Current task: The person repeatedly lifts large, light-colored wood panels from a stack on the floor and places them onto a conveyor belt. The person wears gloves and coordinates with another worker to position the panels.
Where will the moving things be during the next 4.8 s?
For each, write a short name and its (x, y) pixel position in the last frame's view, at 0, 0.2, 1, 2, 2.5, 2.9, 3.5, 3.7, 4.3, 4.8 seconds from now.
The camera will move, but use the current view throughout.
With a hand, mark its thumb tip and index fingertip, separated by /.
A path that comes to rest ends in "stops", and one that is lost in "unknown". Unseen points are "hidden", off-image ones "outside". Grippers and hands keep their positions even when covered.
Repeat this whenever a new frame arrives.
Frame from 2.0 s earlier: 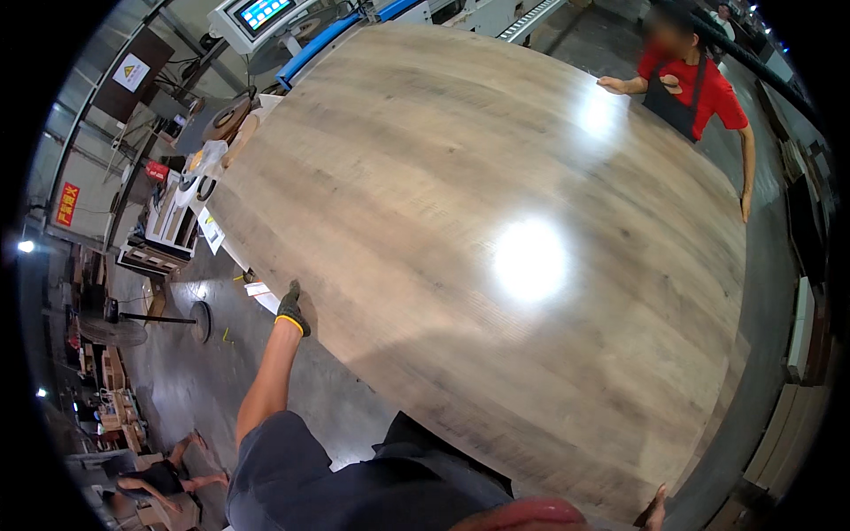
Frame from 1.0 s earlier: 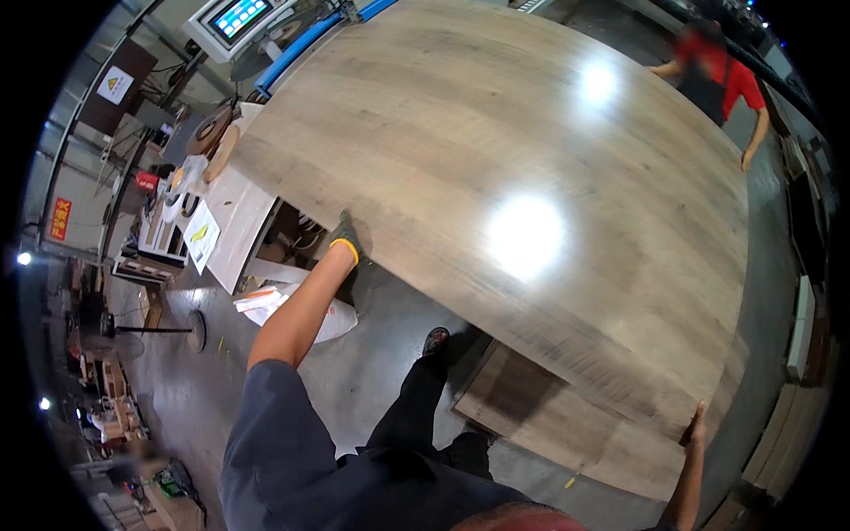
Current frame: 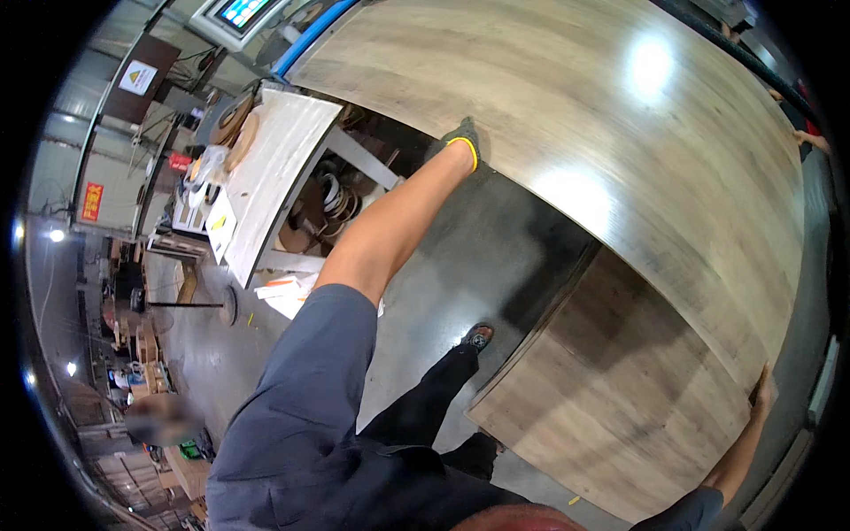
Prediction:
large light wood panel: (598, 119) (612, 99) outside stops
large light wood panel: (618, 392) (618, 392) (618, 392) (626, 385) (625, 383) (627, 388) (628, 398) (629, 403) (627, 409) (629, 413)
left hand: (485, 141)/(486, 125) (488, 120)/(485, 107) (487, 219)/(487, 204) (490, 408)/(476, 391) (484, 427)/(478, 422) (466, 425)/(462, 420) (419, 417)/(420, 401) (417, 421)/(424, 405) (408, 438)/(414, 419) (402, 447)/(411, 425)
right hand: (767, 366)/(762, 372) (774, 347)/(765, 358) (507, 491)/(502, 495) (540, 465)/(533, 463) (558, 479)/(551, 469) (544, 482)/(538, 471) (520, 508)/(513, 501) (522, 520)/(518, 515) (573, 515)/(564, 507) (573, 519)/(565, 511)

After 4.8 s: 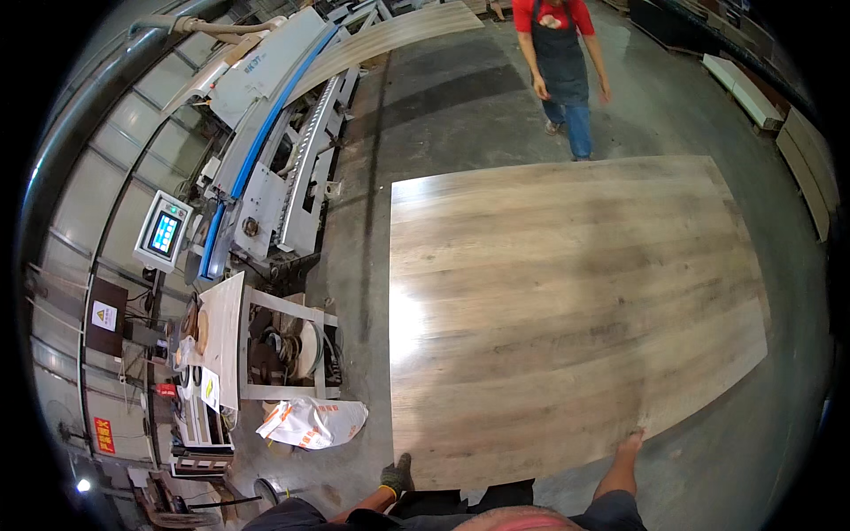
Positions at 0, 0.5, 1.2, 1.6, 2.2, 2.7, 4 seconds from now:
large light wood panel: (578, 312) (578, 307) (475, 281) (382, 304) (351, 303) (356, 309) (398, 323)
left hand: (413, 480)/(406, 457) (417, 463)/(409, 461) (314, 434)/(311, 435) (247, 418)/(247, 406) (293, 430)/(302, 422) (291, 423)/(312, 417) (275, 417)/(291, 417)
right hand: (647, 427)/(637, 432) (657, 427)/(645, 429) (599, 407)/(587, 404) (488, 417)/(474, 412) (364, 435)/(358, 434) (521, 375)/(544, 363) (682, 368)/(688, 372)

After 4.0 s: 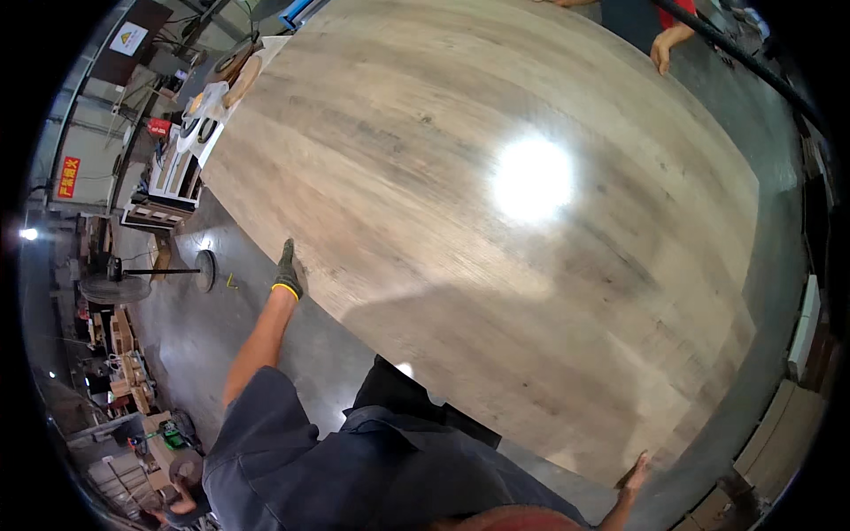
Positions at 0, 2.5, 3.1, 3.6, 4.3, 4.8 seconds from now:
large light wood panel: (485, 212) (533, 176) (520, 125) (557, 97) (568, 37) (708, 51)
left hand: (291, 241)/(307, 243) (345, 206)/(339, 202) (376, 148)/(374, 138) (431, 91)/(442, 100) (478, 47)/(470, 63) (500, 33)/(498, 37)
right hand: (645, 454)/(639, 454) (702, 405)/(687, 408) (722, 335)/(715, 343) (736, 294)/(728, 304) (688, 374)/(693, 383) (544, 444)/(543, 450)

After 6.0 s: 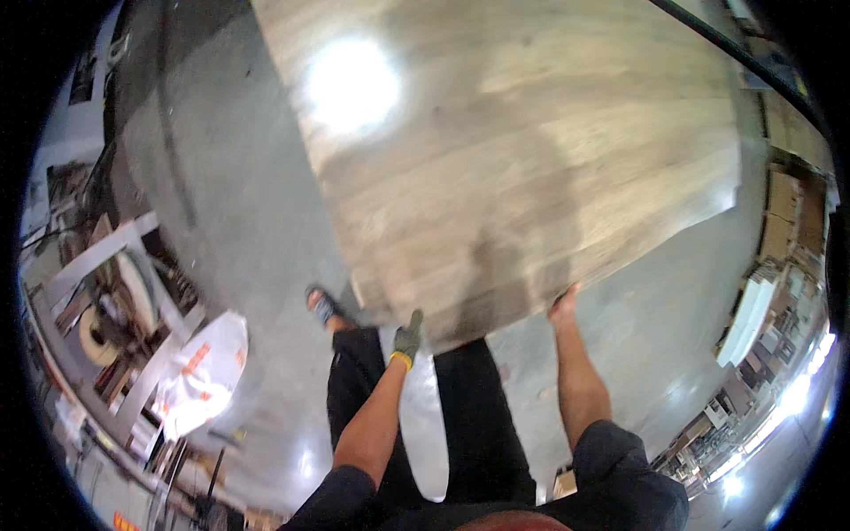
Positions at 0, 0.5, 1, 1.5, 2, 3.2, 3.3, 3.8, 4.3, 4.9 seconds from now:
large light wood panel: (498, 133) (533, 86) (521, 107) (506, 97) (512, 94) (379, 11) (379, 10) (150, 150) (142, 192) (161, 173)
left hand: (418, 326)/(415, 310) (334, 337)/(341, 335) (300, 383)/(301, 391) (300, 413)/(286, 403) (291, 420)/(279, 401) (168, 450)/(142, 431) (163, 447)/(140, 429) (123, 436)/(115, 424) (224, 453)/(233, 431) (186, 454)/(193, 424)
right hand: (580, 281)/(562, 275) (575, 300)/(546, 289) (617, 298)/(598, 288) (615, 296)/(593, 295) (621, 296)/(601, 292) (600, 284)/(566, 273) (600, 288)/(565, 273) (421, 370)/(387, 355) (281, 428)/(270, 412) (670, 223)/(699, 214)

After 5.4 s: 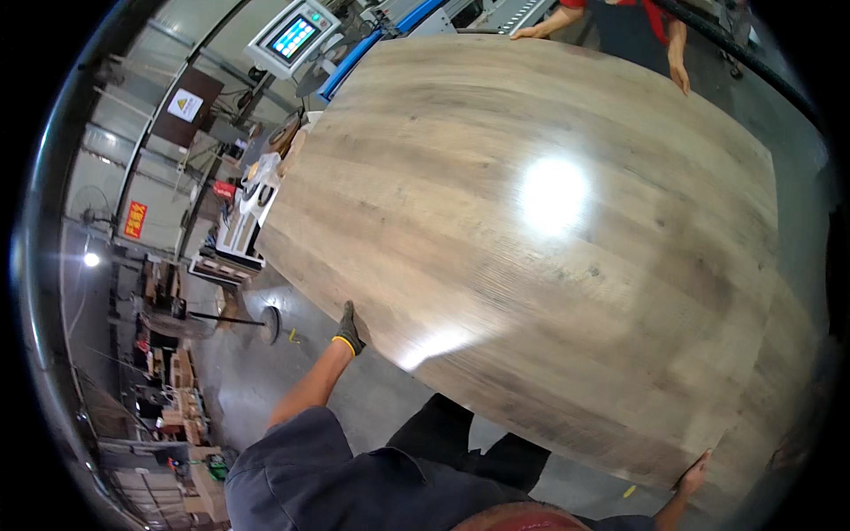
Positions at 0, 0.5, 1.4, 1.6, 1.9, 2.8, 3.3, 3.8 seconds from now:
large light wood panel: (531, 239) (520, 241) (503, 240) (497, 234) (501, 232) (529, 205) (555, 168) (577, 144)
left hand: (346, 300)/(366, 303) (348, 294)/(360, 291) (331, 293)/(348, 295) (326, 293)/(344, 296) (325, 291)/(338, 298) (353, 248)/(372, 248) (406, 229)/(408, 218) (427, 174)/(425, 182)
right hand: (707, 450)/(700, 461) (709, 496)/(700, 499) (683, 520)/(670, 520) (688, 511)/(675, 513) (695, 497)/(681, 502) (737, 459)/(723, 461) (769, 384)/(759, 403) (786, 330)/(781, 347)

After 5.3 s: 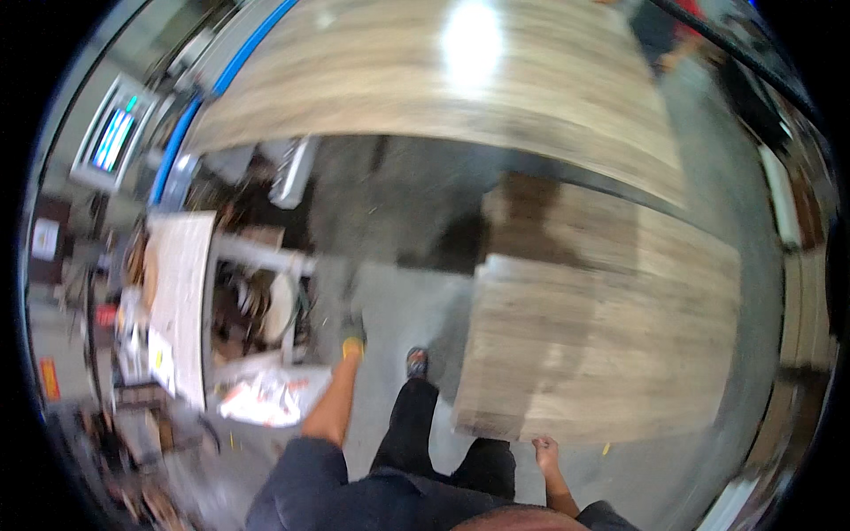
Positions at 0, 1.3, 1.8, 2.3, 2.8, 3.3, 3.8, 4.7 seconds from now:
large light wood panel: (598, 345) (577, 380) (581, 370) (604, 364) (623, 371) (635, 342) (501, 330) (358, 275)
left hand: (362, 316)/(356, 305) (480, 437)/(465, 431) (461, 433)/(454, 438) (431, 437)/(429, 425) (447, 468)/(441, 468) (419, 458)/(413, 447) (280, 417)/(275, 403) (330, 416)/(348, 411)
right hand: (534, 438)/(536, 437) (576, 452)/(564, 451) (569, 461)/(555, 460) (613, 466)/(601, 462) (622, 470)/(613, 464) (631, 460)/(618, 455) (574, 453)/(557, 440) (375, 434)/(360, 422)

